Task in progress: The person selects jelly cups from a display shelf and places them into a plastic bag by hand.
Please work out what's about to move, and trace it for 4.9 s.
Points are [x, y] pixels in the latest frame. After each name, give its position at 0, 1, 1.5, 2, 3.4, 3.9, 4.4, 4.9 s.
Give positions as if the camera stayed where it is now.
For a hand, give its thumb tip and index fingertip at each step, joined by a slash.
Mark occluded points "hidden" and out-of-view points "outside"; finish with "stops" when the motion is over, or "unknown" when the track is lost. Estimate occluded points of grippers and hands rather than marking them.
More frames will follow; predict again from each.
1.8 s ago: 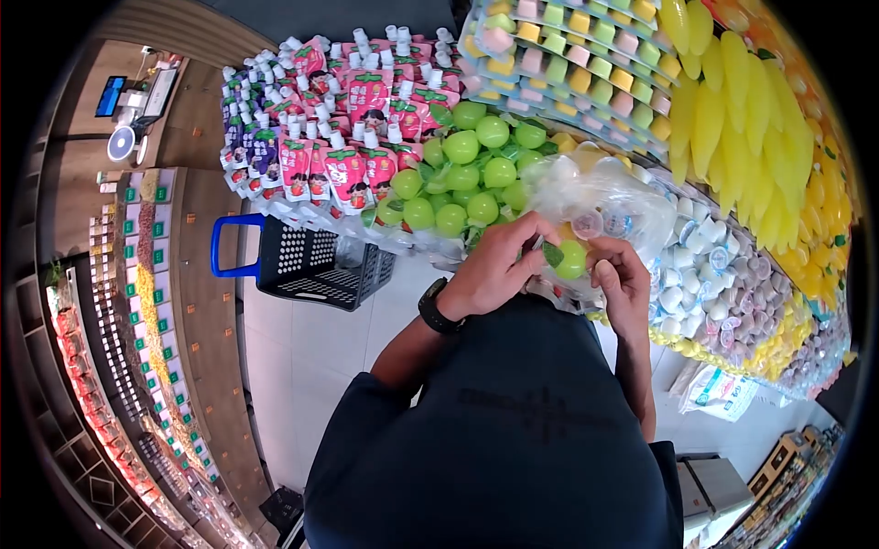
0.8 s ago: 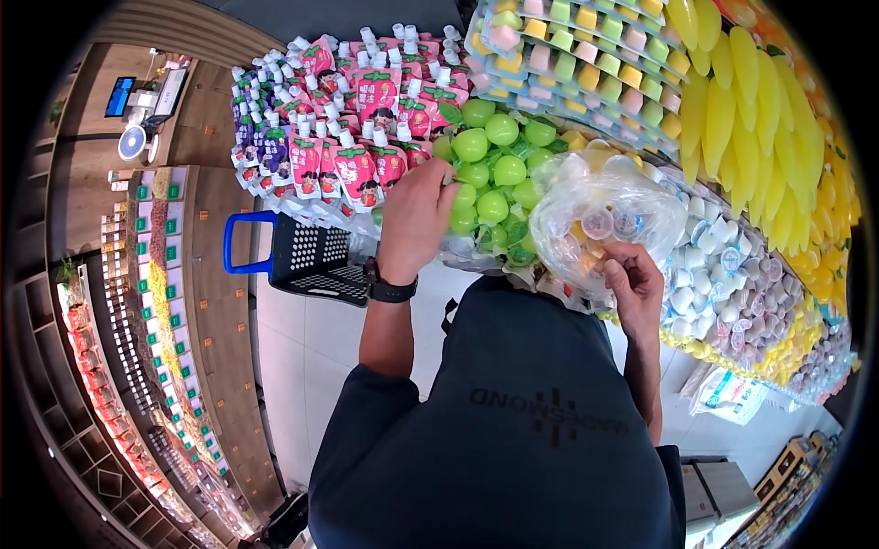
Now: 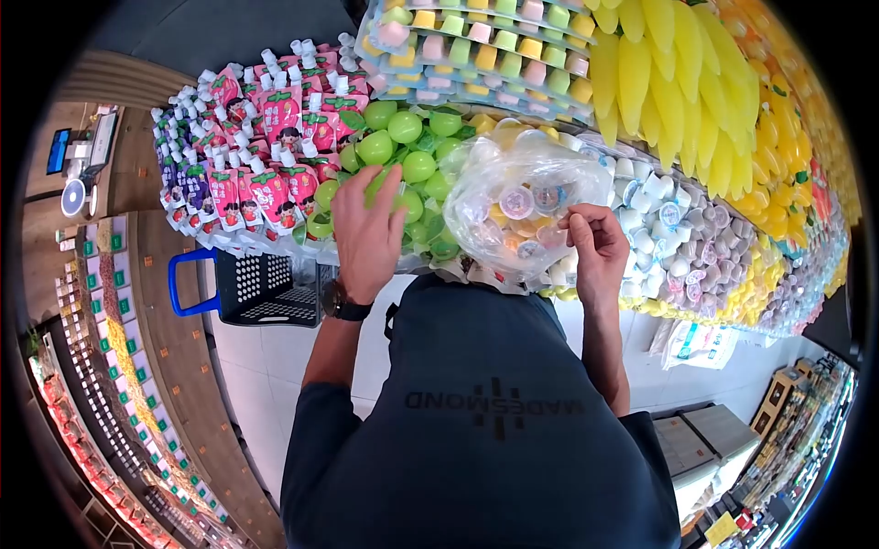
white jelly cup with blue lid: [549, 198] [549, 198] [549, 198] [549, 198] [546, 202] [551, 215] [545, 212] [550, 233]
left hand: [400, 209]/[404, 172] [483, 247]/[495, 226] [504, 247]/[514, 229] [505, 248]/[517, 223] [506, 248]/[516, 223] [507, 247]/[517, 224] [507, 244]/[517, 223] [529, 250]/[541, 209]
right hand: [573, 218]/[569, 209] [543, 213]/[549, 184] [543, 213]/[548, 183] [539, 212]/[551, 181] [535, 212]/[557, 190] [543, 220]/[552, 204] [542, 219]/[557, 193] [558, 239]/[559, 217]

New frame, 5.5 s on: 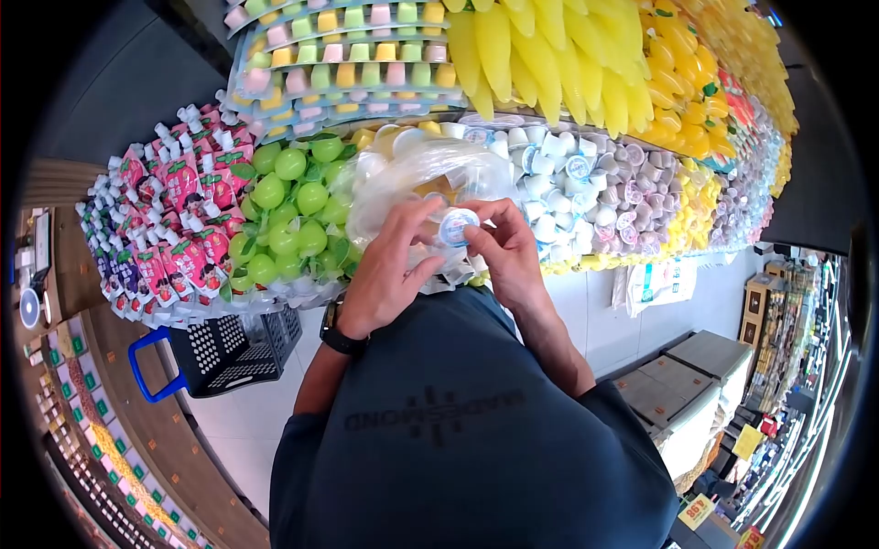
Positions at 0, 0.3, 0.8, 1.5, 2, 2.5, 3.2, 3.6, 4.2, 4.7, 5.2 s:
white jelly cup with blue lid: [459, 226] [572, 206] [572, 187] hidden hidden hidden hidden hidden hidden hidden hidden
pale purple jelly cup with pink lid: [418, 204] [418, 204] [418, 204] [421, 208] [424, 210] [423, 215] [425, 229] [424, 227] [477, 236] [635, 172] hidden
left hand: [438, 258]/[439, 206] [431, 264]/[428, 208] [392, 258]/[393, 222] [394, 256]/[396, 231] [394, 244]/[378, 218] [403, 240]/[387, 211] [411, 247]/[414, 217] [437, 235]/[439, 214] [492, 271]/[485, 234] [442, 245]/[449, 222] [396, 242]/[397, 226]
right hand: [467, 231]/[477, 219] [566, 202]/[572, 197] [563, 204]/[572, 184] [411, 227]/[396, 203] [421, 222]/[419, 198] [418, 239]/[419, 202] [431, 241]/[426, 208] [470, 228]/[466, 211] [516, 242]/[520, 218] [644, 178]/[650, 170] [639, 180]/[643, 177]

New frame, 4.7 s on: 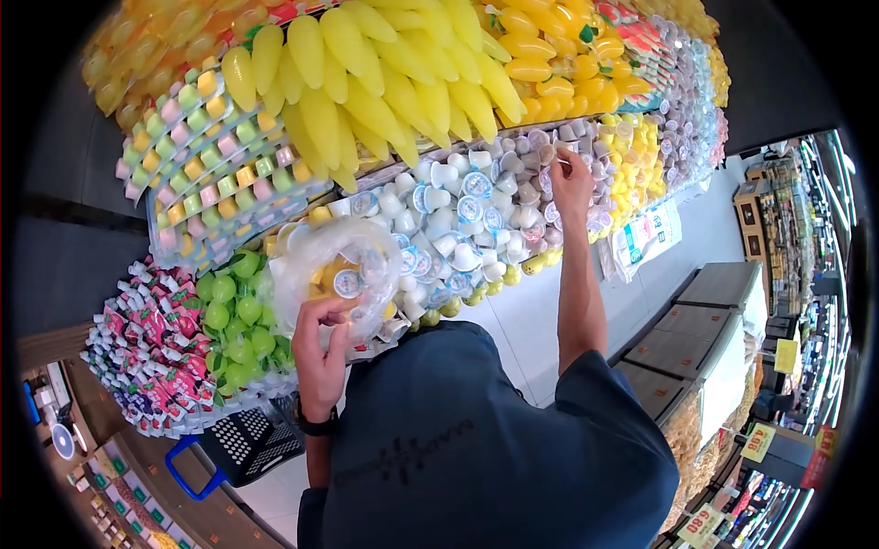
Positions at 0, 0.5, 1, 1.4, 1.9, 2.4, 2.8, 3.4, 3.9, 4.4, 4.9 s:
white jelly cup with blue lid: [347, 283] [347, 283] [347, 283] [340, 293] [331, 307] [319, 313] [325, 313] [349, 281] [419, 193] [397, 186] hidden
left hand: [343, 326]/[341, 305] [314, 331]/[309, 318] [311, 335]/[308, 321] [303, 340]/[300, 329] [320, 339]/[297, 315] [307, 334]/[301, 318] [314, 329]/[309, 317] [325, 327]/[317, 306] [315, 327]/[314, 311] [308, 327]/[305, 314] [316, 335]/[312, 319]
right hand: [553, 161]/[559, 149] [556, 162]/[560, 157] [386, 261]/[377, 251] [345, 298]/[331, 278] [328, 326]/[317, 293] [324, 339]/[308, 313] [326, 319]/[316, 309] [356, 287]/[352, 279] [403, 198]/[404, 187] [381, 198]/[387, 194] [348, 313]/[335, 301]

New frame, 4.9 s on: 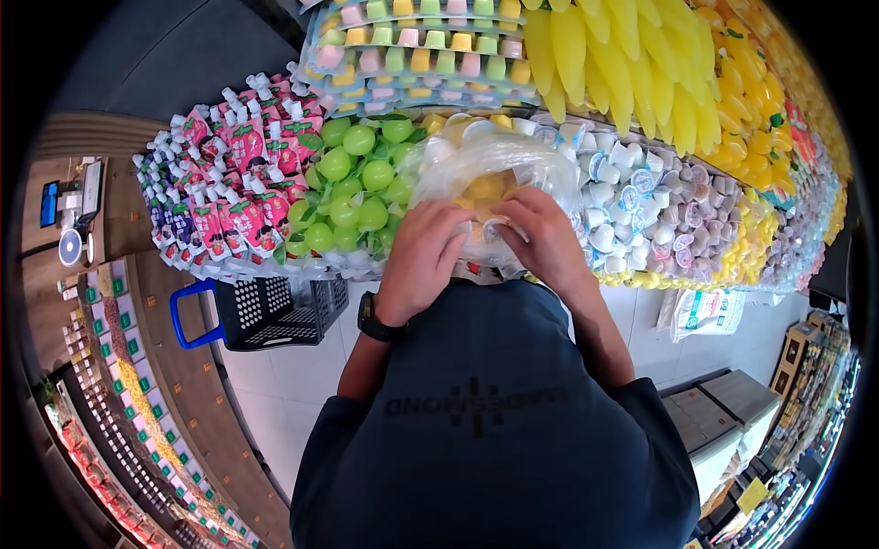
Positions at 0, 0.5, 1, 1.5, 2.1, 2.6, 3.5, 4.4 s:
pale purple jelly cup with pink lid: hidden hidden [491, 202] [472, 213] [465, 208] [461, 207] [446, 194] [471, 200]
left hand: [463, 234]/[467, 216] [437, 240]/[432, 220] [441, 237]/[442, 213] [471, 222]/[464, 199] [427, 215]/[447, 188] [427, 213]/[447, 188] [445, 212]/[441, 188] [450, 204]/[466, 204]
right hand: [500, 229]/[498, 212] [468, 241]/[455, 214] [494, 217]/[497, 191] [490, 234]/[494, 197] [755, 502]/[719, 457] [696, 499]/[695, 475] [528, 222]/[540, 205] [495, 215]/[495, 201]

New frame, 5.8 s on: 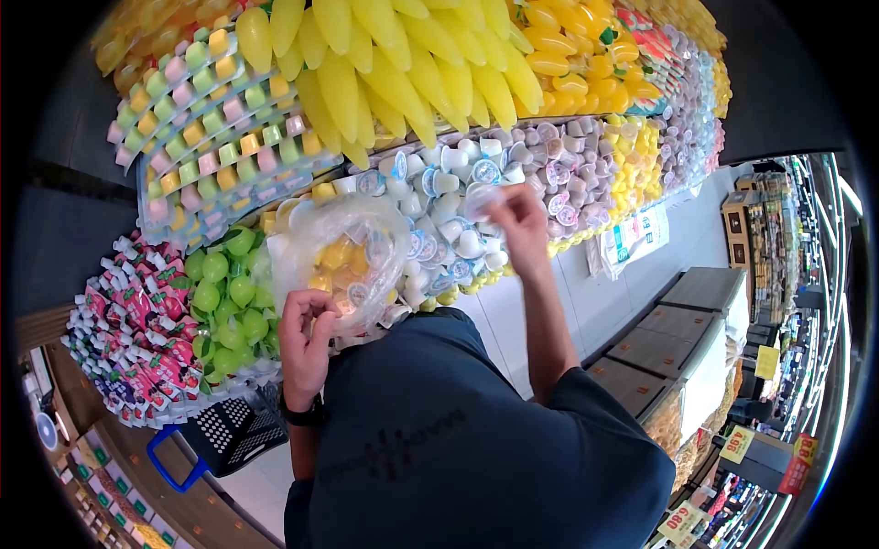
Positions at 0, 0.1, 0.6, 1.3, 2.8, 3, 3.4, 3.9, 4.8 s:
pale purple jelly cup with pink lid: [481, 202] [546, 169] [547, 136] stops
left hand: [330, 313]/[326, 301] [328, 312]/[325, 302] [325, 312]/[324, 303] [308, 311]/[307, 304] [337, 318]/[317, 278] [334, 315]/[315, 281] [306, 311]/[304, 281] [326, 314]/[320, 277] [326, 319]/[313, 278]
right hand: [487, 203]/[492, 201] [546, 171]/[553, 175] [551, 140]/[560, 138] [442, 202]/[441, 191] [338, 286]/[344, 284] [339, 289]/[344, 285] [331, 300]/[327, 272] [328, 319]/[315, 277] [331, 320]/[317, 279]

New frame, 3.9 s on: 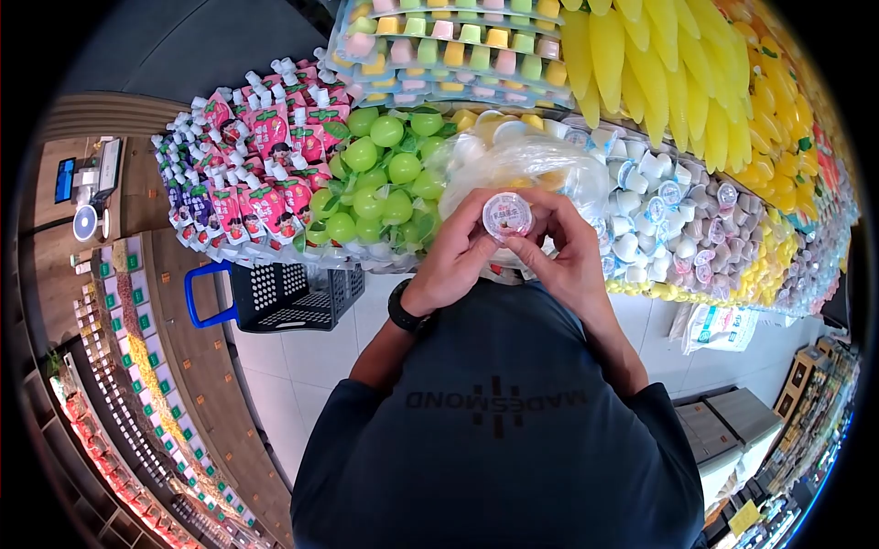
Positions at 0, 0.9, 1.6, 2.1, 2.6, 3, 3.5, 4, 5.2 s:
pale purple jelly cup with pink lid: [507, 217] [506, 220] [505, 220] [505, 219] [505, 219] [508, 220] [566, 215] [734, 234] hidden
right hand: [508, 241]/[517, 195] [505, 243]/[515, 198] [505, 243]/[513, 198] [505, 242]/[513, 199] [504, 242]/[512, 199] [509, 245]/[520, 195] [568, 227]/[560, 189] [738, 235]/[739, 227] [553, 221]/[550, 205]

